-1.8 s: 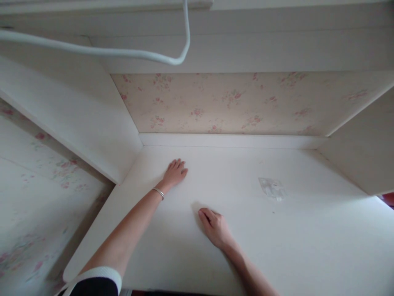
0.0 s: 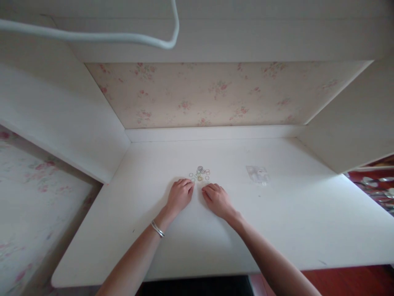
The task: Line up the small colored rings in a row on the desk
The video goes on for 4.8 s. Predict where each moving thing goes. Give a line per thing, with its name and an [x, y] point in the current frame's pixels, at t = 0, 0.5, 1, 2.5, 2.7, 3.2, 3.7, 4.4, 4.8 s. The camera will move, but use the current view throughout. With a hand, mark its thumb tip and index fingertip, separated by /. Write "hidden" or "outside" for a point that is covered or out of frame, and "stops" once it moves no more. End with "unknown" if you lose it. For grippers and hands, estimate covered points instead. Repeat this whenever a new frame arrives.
small gold ring: hidden hidden [190, 181] [187, 193] stops
small gold ring: hidden hidden [213, 173] [213, 173] [212, 173] [210, 180] [186, 193] hidden hidden
left hand: [193, 187]/[197, 186] [192, 188]/[196, 182] [189, 189]/[192, 185] [186, 194]/[187, 194] [183, 191]/[184, 191] [180, 190]/[182, 190] [173, 189]/[175, 189] [180, 192]/[182, 192] [196, 180]/[197, 180]
right hand: [204, 192]/[202, 192] [205, 183]/[201, 178] [215, 194]/[211, 193] [215, 186]/[212, 184] [216, 177]/[214, 174] [212, 182]/[211, 184] [190, 196]/[188, 197] [205, 196]/[203, 195] [212, 196]/[210, 196]

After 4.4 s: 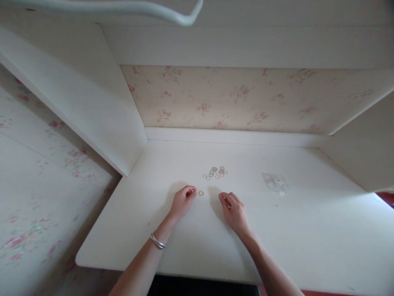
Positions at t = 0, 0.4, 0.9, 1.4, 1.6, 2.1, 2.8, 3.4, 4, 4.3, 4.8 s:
small gold ring: hidden hidden hidden [213, 173] [210, 177] [204, 193] [203, 192] [202, 193] hidden hidden hidden
small gold ring: hidden hidden hidden hidden hidden hidden hidden hidden [224, 179] [221, 188] [201, 192]
left hand: [197, 191]/[197, 192] [212, 181]/[213, 181] [215, 176]/[213, 178] [213, 175]/[214, 176] [210, 178]/[211, 179] [202, 195]/[204, 195] [202, 195]/[204, 194] [203, 195]/[202, 193] [196, 190]/[196, 190] [194, 188]/[195, 188] [192, 187]/[193, 187]
right hand: [222, 198]/[219, 197] [229, 199]/[225, 199] [230, 198]/[226, 198] [230, 198]/[226, 198] [230, 199]/[226, 198] [229, 199]/[225, 199] [228, 200]/[225, 200] [227, 199]/[224, 200] [226, 181]/[224, 182] [223, 190]/[221, 193] [204, 195]/[202, 196]

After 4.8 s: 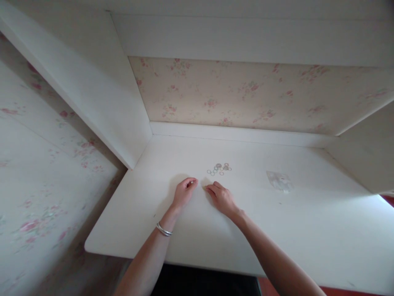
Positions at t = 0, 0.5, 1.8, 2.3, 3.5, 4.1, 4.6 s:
small gold ring: hidden hidden [223, 168] [215, 170] [207, 187] hidden hidden
left hand: [197, 181]/[198, 182] [197, 181]/[198, 182] [219, 171]/[222, 173] [214, 172]/[215, 173] [206, 188]/[206, 189] [197, 185]/[197, 188] [198, 187]/[198, 189]
right hand: [209, 189]/[206, 191] [213, 188]/[210, 190] [242, 191]/[237, 192] [241, 192]/[237, 193] [240, 193]/[236, 193] [233, 186]/[229, 184] [227, 180]/[225, 182]

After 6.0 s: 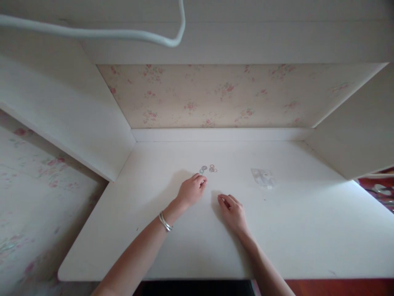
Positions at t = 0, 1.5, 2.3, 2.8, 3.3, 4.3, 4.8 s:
small pink ring: hidden [214, 170] [203, 187] [201, 192] stops
left hand: [205, 182]/[207, 182] [216, 173]/[215, 175] [204, 187]/[204, 189] [200, 194]/[199, 199] [193, 196]/[195, 196] [186, 198]/[188, 198] [189, 196]/[190, 197]
right hand: [221, 198]/[218, 199] [223, 197]/[219, 199] [221, 199]/[218, 200] [222, 199]/[218, 200] [220, 198]/[217, 197] [207, 192]/[204, 193] [203, 195]/[199, 194]

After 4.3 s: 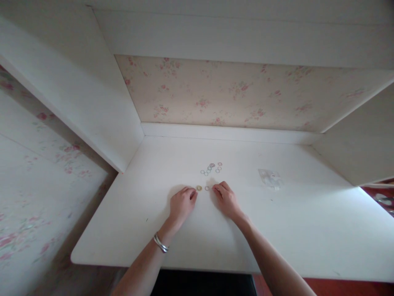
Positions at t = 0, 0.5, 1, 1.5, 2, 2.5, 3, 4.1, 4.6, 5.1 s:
small pink ring: [219, 169] [219, 169] [219, 169] [221, 169] [227, 178] [207, 187] [206, 188] hidden hidden hidden
left hand: [196, 193]/[196, 193] [198, 191]/[199, 192] [197, 192]/[198, 192] [196, 193]/[197, 195] [195, 194]/[197, 195] [195, 194]/[197, 196] [195, 194]/[197, 196] [219, 164]/[219, 165] [221, 164]/[220, 166] [216, 167]/[216, 168]
right hand: [216, 189]/[212, 189] [212, 191]/[207, 190] [215, 190]/[211, 189] [225, 172]/[220, 169] [230, 180]/[228, 181] [212, 190]/[209, 190] [211, 190]/[207, 190] [232, 196]/[224, 190] [232, 193]/[225, 189] [231, 192]/[224, 190]

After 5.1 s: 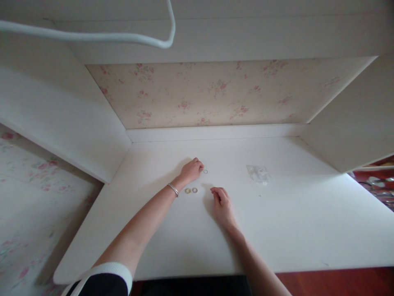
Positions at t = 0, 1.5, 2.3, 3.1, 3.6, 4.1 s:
small pink ring: [203, 168] [196, 190] hidden hidden hidden hidden
small silver ring: hidden hidden [203, 172] [200, 177] [194, 189] [195, 189]
left hand: [203, 168]/[203, 169] [194, 193]/[197, 194] [186, 219]/[188, 221] stops
right hand: [216, 193]/[210, 191] [214, 195]/[209, 194] [205, 175]/[203, 173] [200, 179]/[199, 180] [196, 191]/[194, 193] [205, 187]/[204, 188]

